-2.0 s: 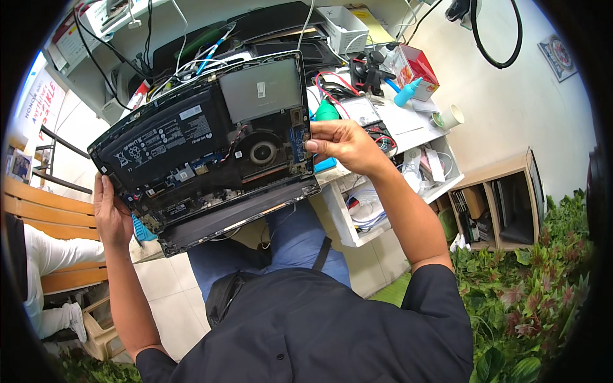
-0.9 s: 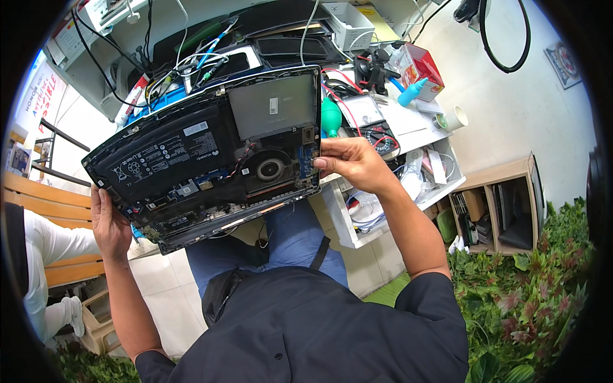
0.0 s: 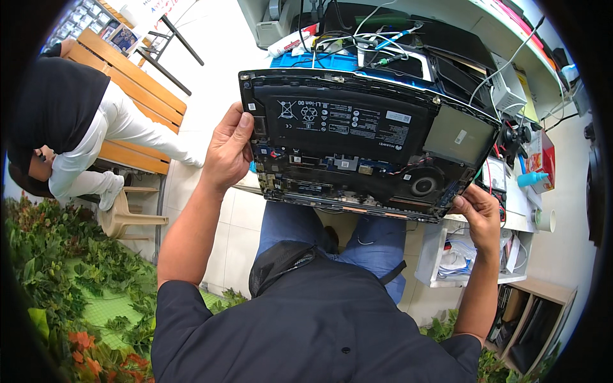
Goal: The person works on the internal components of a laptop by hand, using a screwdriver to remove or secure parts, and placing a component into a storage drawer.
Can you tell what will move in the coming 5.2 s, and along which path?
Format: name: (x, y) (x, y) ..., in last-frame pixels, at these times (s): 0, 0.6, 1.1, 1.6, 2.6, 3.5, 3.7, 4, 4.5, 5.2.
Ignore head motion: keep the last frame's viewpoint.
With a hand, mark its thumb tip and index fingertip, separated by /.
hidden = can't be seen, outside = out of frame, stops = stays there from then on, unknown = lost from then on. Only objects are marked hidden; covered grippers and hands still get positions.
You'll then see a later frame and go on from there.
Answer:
left hand: (242, 114)/(261, 101) (245, 115)/(264, 104) (248, 116)/(266, 104) (257, 108)/(273, 97) (240, 131)/(251, 113) (273, 104)/(285, 103) (280, 109)/(280, 107) (283, 119)/(275, 108) (271, 209)/(270, 193) (265, 207)/(265, 205)
right hand: (456, 201)/(453, 181) (458, 200)/(454, 181) (458, 199)/(455, 181) (459, 189)/(453, 172) (461, 204)/(460, 184) (453, 164)/(445, 157) (452, 163)/(443, 156) (450, 160)/(440, 154) stops

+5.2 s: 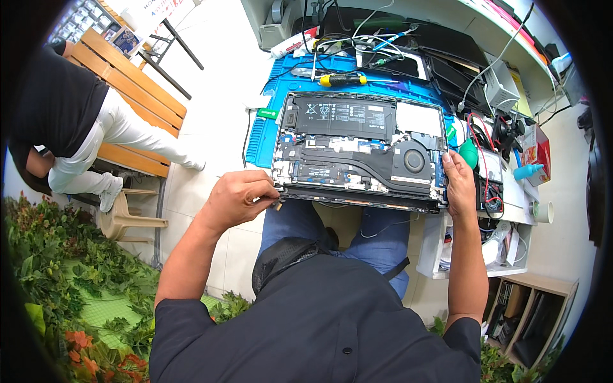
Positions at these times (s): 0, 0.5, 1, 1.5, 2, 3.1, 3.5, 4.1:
opened black laptop with exposed internals: (361, 151) (364, 150) (358, 136) (360, 138) (357, 141) (360, 151) (363, 157) (362, 142)
black ribbon cable with gold connector: (278, 205) (262, 203) (261, 201) (269, 200) (267, 199) (275, 203) (278, 204) (268, 200)
left hand: (272, 198)/(273, 196) (268, 148)/(264, 131) (265, 130)/(266, 127) (253, 139)/(260, 128) (246, 138)/(254, 121) (258, 152)/(262, 136) (261, 158)/(267, 143) (260, 137)/(265, 118)
right hand: (445, 154)/(435, 150) (438, 152)/(428, 148) (441, 150)/(431, 137) (455, 167)/(446, 150) (455, 174)/(447, 154) (435, 219)/(447, 199) (436, 215)/(446, 193) (429, 216)/(445, 186)

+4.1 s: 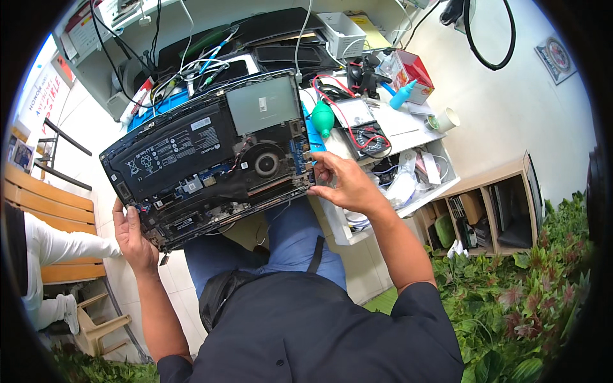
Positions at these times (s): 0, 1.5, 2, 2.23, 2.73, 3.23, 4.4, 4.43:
opened black laptop with exposed internals: (213, 165) (214, 178) stops
black ribbon cable with gold connector: (165, 259) (177, 266) (183, 270) (182, 270) (176, 265) hidden (179, 269) (179, 270)
left hand: (129, 210)/(127, 191) (147, 228)/(151, 226) (172, 265)/(163, 252) (172, 264)/(160, 252) (172, 263)/(168, 250) (176, 263)/(170, 254) (174, 269)/(169, 263) (175, 270)/(170, 264)
right hand: (310, 194)/(311, 158) (322, 196)/(317, 172) (328, 195)/(327, 175) (326, 195)/(326, 175) (328, 196)/(332, 172) (198, 257)/(186, 240) (187, 256)/(179, 246) (187, 256)/(179, 246)

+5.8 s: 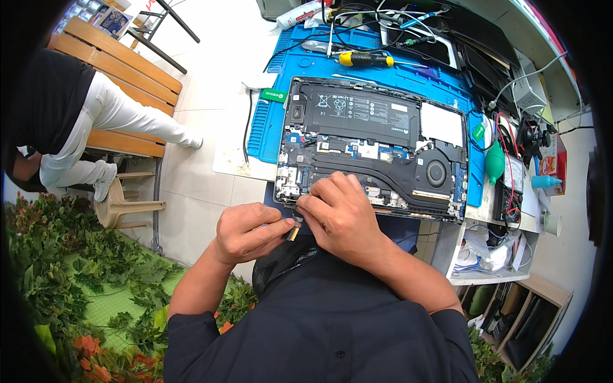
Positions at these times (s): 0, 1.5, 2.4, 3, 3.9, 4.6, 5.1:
black ribbon cable with gold connector: (293, 233) (293, 223) (283, 223) (285, 228) (285, 228) (284, 222) (289, 224)
left hand: (285, 228)/(290, 222) (282, 214)/(285, 205) (285, 213)/(284, 209) (284, 219)/(284, 214) (283, 218)/(283, 214) (283, 217)/(282, 212) (284, 225)/(288, 213)

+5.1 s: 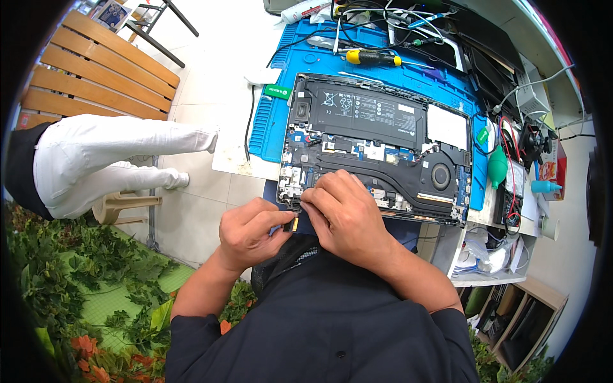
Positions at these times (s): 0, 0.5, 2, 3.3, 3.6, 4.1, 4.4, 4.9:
black ribbon cable with gold connector: (291, 225) (296, 227) (291, 224) (297, 226) (297, 226) (306, 227) (304, 222) (305, 203)
left hand: (286, 226)/(291, 214) (286, 223)/(293, 214) (280, 212)/(287, 200) (291, 186)/(280, 182) (280, 178)/(274, 179) (279, 193)/(280, 183) (270, 157)/(273, 142) (279, 200)/(284, 169)
right hand: (309, 206)/(309, 201) (310, 206)/(310, 198) (311, 224)/(303, 212) (309, 219)/(305, 211) (308, 219)/(305, 213) (313, 219)/(310, 212) (314, 217)/(309, 208) (305, 211)/(310, 208)

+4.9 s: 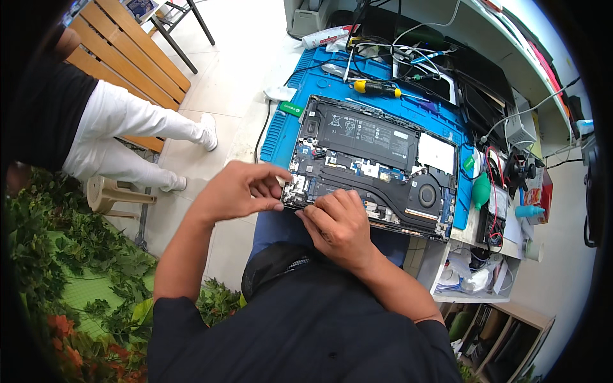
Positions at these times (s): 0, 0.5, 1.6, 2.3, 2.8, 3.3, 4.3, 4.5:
black ribbon cable with gold connector: (305, 207) (307, 189) stops
left hand: (282, 205)/(289, 177) (282, 206)/(288, 188) (294, 189)/(276, 178) (282, 192)/(271, 180) (271, 183)/(264, 185) (273, 188)/(266, 190) (286, 190)/(275, 191) (285, 194)/(275, 196)
right hand: (304, 216)/(309, 213) (307, 215)/(313, 212) (312, 218)/(317, 212) (371, 226)/(382, 210) (447, 228)/(442, 233) (443, 229)/(439, 233) (450, 233)/(447, 240) (449, 236)/(446, 242)

